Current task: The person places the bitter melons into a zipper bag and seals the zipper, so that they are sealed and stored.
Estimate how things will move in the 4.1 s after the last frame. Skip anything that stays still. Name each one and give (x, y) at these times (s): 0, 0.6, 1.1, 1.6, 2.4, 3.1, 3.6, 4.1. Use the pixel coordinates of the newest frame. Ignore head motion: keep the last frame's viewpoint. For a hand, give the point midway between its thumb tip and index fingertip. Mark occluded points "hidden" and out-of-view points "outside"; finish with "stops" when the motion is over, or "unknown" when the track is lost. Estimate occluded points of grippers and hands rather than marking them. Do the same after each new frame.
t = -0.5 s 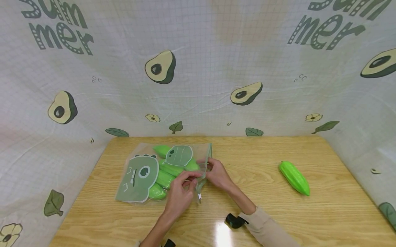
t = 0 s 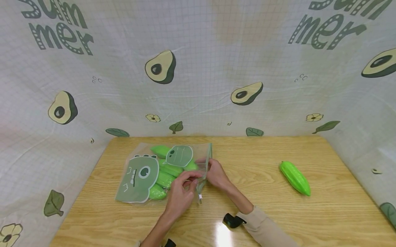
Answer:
right hand: (197, 169) (196, 169) (195, 169) (196, 170) (205, 172) (214, 172) (223, 172) (234, 172)

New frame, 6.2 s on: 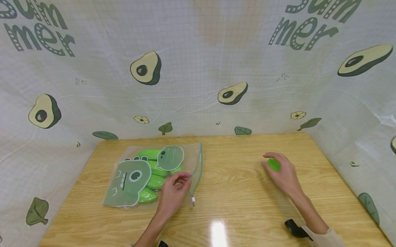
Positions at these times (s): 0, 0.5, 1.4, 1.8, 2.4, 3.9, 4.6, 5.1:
green bitter melon: (282, 174) (282, 173) (279, 173) (279, 173) (280, 174) (267, 171) (257, 166) (250, 165)
right hand: (266, 161) (272, 162) (276, 164) (275, 164) (276, 164) (270, 157) (264, 154) (258, 153)

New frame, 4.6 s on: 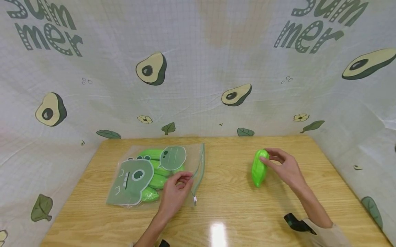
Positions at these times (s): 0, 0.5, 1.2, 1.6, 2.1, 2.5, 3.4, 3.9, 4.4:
green bitter melon: (260, 167) (253, 166) (244, 164) (239, 163) (234, 162) (230, 160) (218, 158) (211, 159) (206, 161)
right hand: (267, 156) (261, 155) (253, 153) (248, 152) (243, 151) (239, 151) (227, 149) (221, 149) (214, 151)

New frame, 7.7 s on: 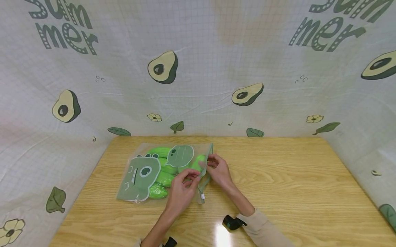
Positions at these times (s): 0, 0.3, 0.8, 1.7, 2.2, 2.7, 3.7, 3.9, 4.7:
left hand: (201, 179) (202, 179) (202, 179) (203, 179) (203, 180) (205, 183) (208, 190) (207, 193) (207, 209)
right hand: (203, 162) (202, 162) (201, 162) (197, 164) (202, 165) (211, 165) (219, 170) (221, 174) (220, 190)

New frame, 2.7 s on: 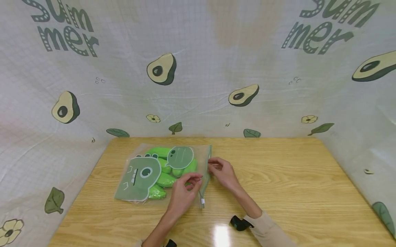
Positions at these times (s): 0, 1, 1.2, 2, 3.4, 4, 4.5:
left hand: (203, 182) (205, 189) (205, 192) (204, 207) (209, 219) (210, 215) (210, 214)
right hand: (209, 165) (217, 170) (218, 173) (218, 189) (206, 212) (207, 209) (208, 207)

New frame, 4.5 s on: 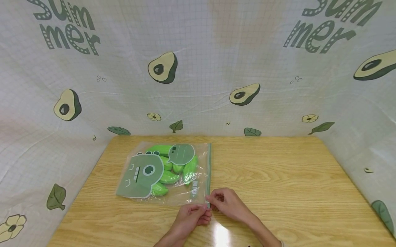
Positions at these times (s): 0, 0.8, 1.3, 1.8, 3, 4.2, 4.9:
right hand: (208, 205) (209, 200) (210, 196) (210, 193) (210, 182) (210, 176) (210, 172)

